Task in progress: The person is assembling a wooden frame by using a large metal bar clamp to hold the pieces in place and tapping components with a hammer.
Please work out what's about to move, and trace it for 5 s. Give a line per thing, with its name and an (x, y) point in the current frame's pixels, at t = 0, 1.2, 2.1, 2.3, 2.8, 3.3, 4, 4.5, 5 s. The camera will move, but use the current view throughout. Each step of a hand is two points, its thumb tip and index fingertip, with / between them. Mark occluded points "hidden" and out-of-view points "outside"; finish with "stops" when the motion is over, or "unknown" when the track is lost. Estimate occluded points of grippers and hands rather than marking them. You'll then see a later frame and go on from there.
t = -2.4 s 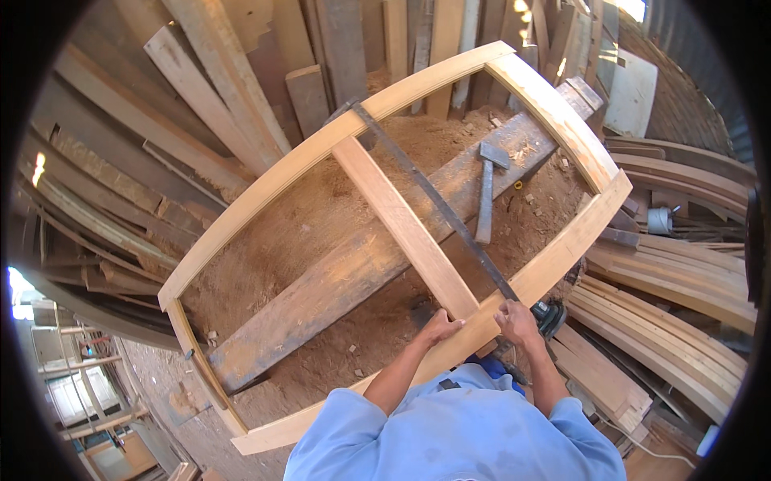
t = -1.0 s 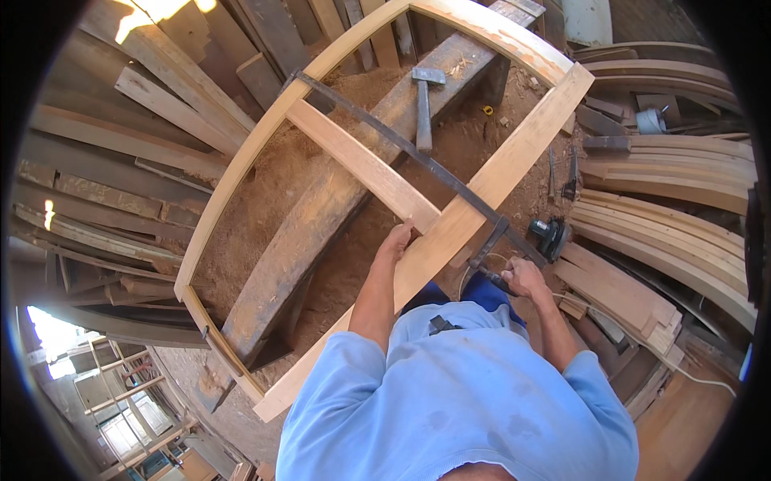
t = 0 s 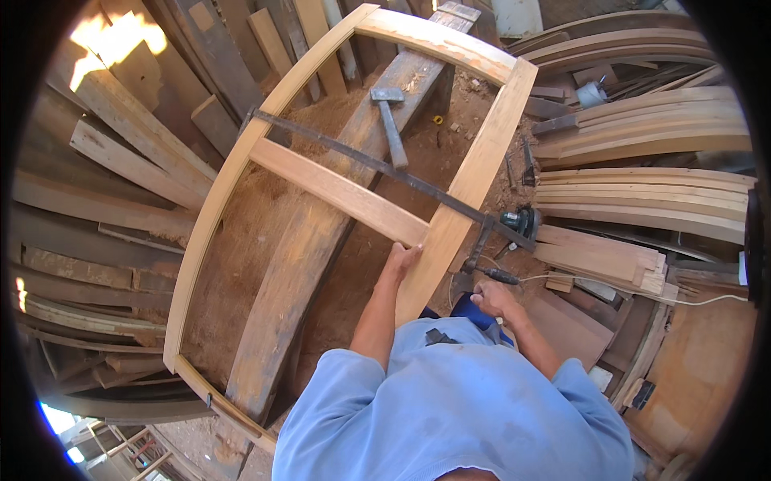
left hand: (423, 246)/(416, 252) (393, 300)/(378, 296) (417, 244)/(403, 245) (413, 242)/(402, 244) (419, 242)/(408, 247) (418, 246)/(407, 249) (398, 236)/(411, 238) (398, 236)/(406, 243) (397, 251)/(403, 259)
right hand: (474, 299)/(478, 295) (449, 277)/(454, 272) (523, 300)/(521, 305) (518, 292)/(518, 297) (514, 300)/(513, 307) (514, 305)/(513, 307) (513, 304)/(513, 305) (501, 273)/(504, 272) (387, 148)/(401, 127)

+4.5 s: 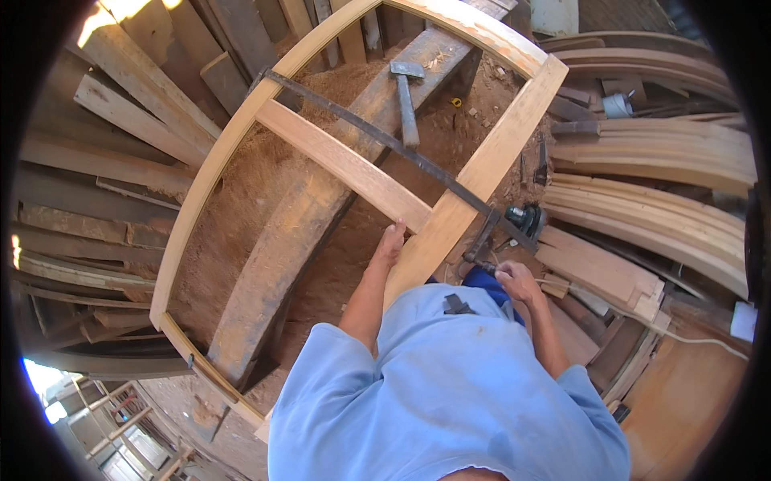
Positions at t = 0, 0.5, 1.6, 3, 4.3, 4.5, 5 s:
heavy block-head metal hammer: (406, 96) (407, 101) (401, 286) (510, 185) (496, 182) stops
left hand: (401, 217)/(408, 225) (398, 232)/(402, 241) (384, 194)/(379, 198) (405, 222)/(414, 228) (422, 232)/(419, 234) (419, 229)/(416, 229) (395, 214)/(398, 218)
right hand: (499, 274)/(502, 273) (403, 127)/(421, 107) (414, 303)/(416, 303) (506, 185)/(506, 188) (513, 291)/(520, 288) (508, 300)/(513, 297) (481, 393)/(477, 397)

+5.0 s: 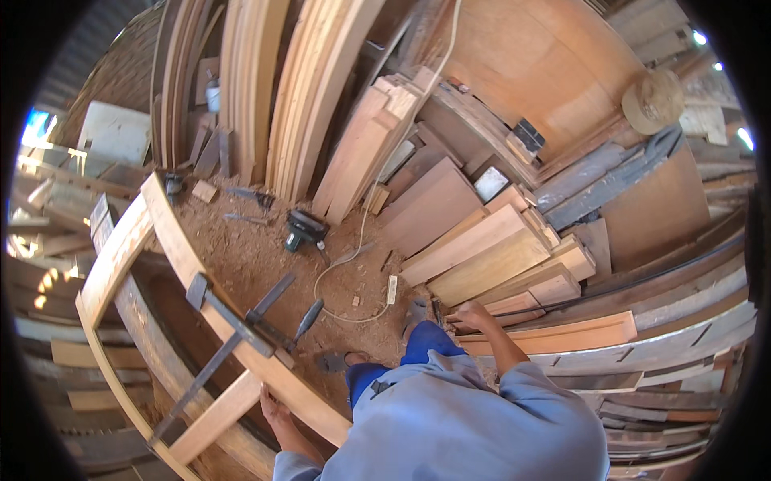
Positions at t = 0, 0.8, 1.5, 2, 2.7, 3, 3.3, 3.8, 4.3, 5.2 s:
small bunch of nails: hidden hidden hidden hidden hidden hidden hidden hidden (507, 138) (333, 287)
left hand: (262, 383)/(270, 377) (344, 353)/(332, 362) (381, 332)/(380, 339) (388, 325)/(385, 329) (393, 319)/(384, 325) (391, 318)/(381, 324) (390, 317)/(382, 321) (394, 317)/(385, 323) (431, 236)/(423, 240) (322, 304)/(318, 302)
right hand: (458, 315)/(464, 317) (538, 165)/(536, 164) (525, 141)/(521, 138) (523, 133)/(520, 136) (529, 137)/(524, 133) (530, 137)/(526, 136) (525, 135)/(521, 136) (521, 138)/(519, 137) (508, 140)/(509, 142) (333, 278)/(339, 276)

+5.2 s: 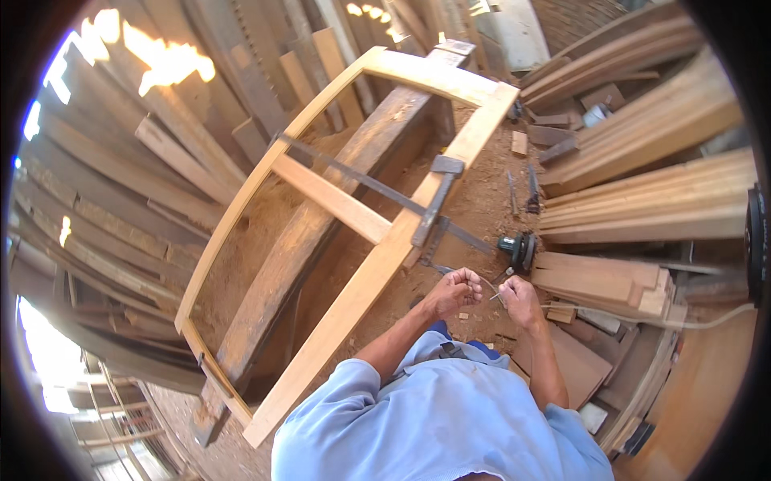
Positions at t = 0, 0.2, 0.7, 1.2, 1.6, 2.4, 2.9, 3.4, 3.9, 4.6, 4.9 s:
small wooden-handled hammer: (213, 374) (213, 374) (213, 374) (213, 374) (215, 371) (227, 335) (346, 276) (390, 257) (411, 256) (391, 244) (392, 244)
small bunch of nails: (493, 291) (454, 271) (419, 266) hidden hidden hidden (318, 315) (378, 244) (393, 236) stops
left hand: (477, 284)/(479, 281) (454, 276)/(454, 272) (414, 276)/(416, 272) (301, 338)/(300, 341) (242, 381)/(239, 382) (258, 354)/(259, 356) (318, 314)/(319, 315) (378, 245)/(379, 245) (391, 237)/(392, 235) stops
right hand: (502, 289)/(504, 294) (457, 267)/(464, 271) (428, 255)/(430, 262) (398, 272)/(403, 272) (351, 308)/(357, 305) (288, 328)/(292, 325) (363, 285)/(368, 286) (394, 285)/(405, 282) (407, 286)/(418, 285) (403, 274)/(411, 249) (404, 274)/(410, 249)

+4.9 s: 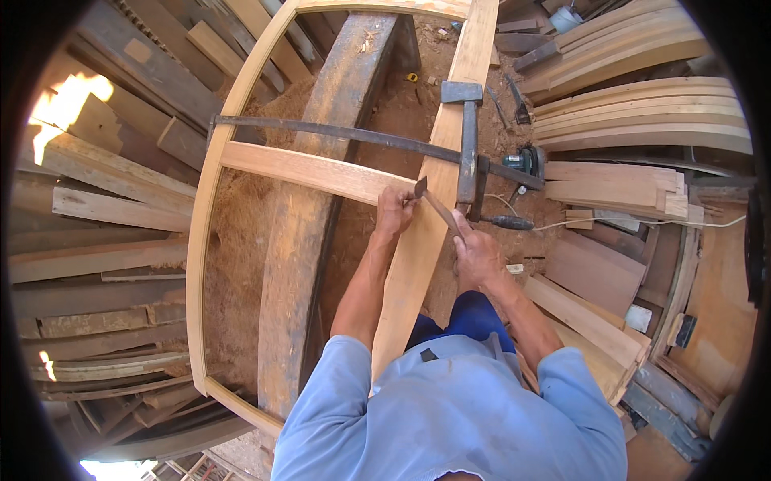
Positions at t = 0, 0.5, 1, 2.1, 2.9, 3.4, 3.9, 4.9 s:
small wooden-handled hammer: (443, 213) (439, 199) (439, 217) (452, 213) (401, 138) (273, 178) (218, 193) (221, 127)
small bunch of nails: (413, 200) hidden hidden hidden (392, 219) (331, 207) (289, 214) (220, 160)
left hand: (414, 200)/(412, 197) (406, 208)/(403, 218) (414, 209)/(412, 213) (415, 209)/(413, 212) (354, 205)/(376, 207) (301, 212)/(318, 198) (273, 228)/(278, 211) (219, 158)/(221, 161)
right hand: (459, 242)/(458, 209) (461, 234)/(467, 200) (454, 240)/(463, 220) (458, 235)/(468, 228) (418, 201)/(425, 192) (338, 210)/(343, 200) (297, 210)/(298, 205) (295, 146)/(300, 135)

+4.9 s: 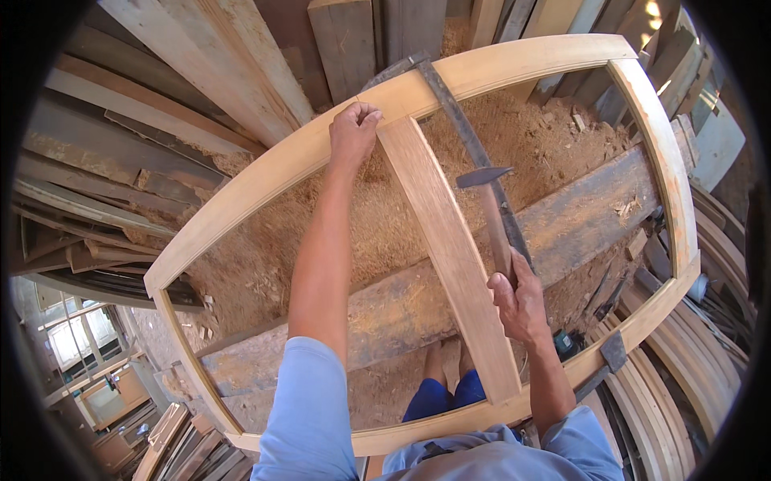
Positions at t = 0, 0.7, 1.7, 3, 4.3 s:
small wooden-handled hammer: (495, 222) (485, 196) (422, 99) (453, 98) (550, 144)
left hand: (376, 114)/(374, 115) (382, 114)/(379, 115) (369, 127)/(351, 118) (409, 152)/(401, 155) (402, 157)/(387, 158)
right hand: (495, 273)/(505, 248) (485, 250)/(493, 221) (443, 159)/(436, 112) (437, 156)/(441, 110) (554, 196)/(566, 168)

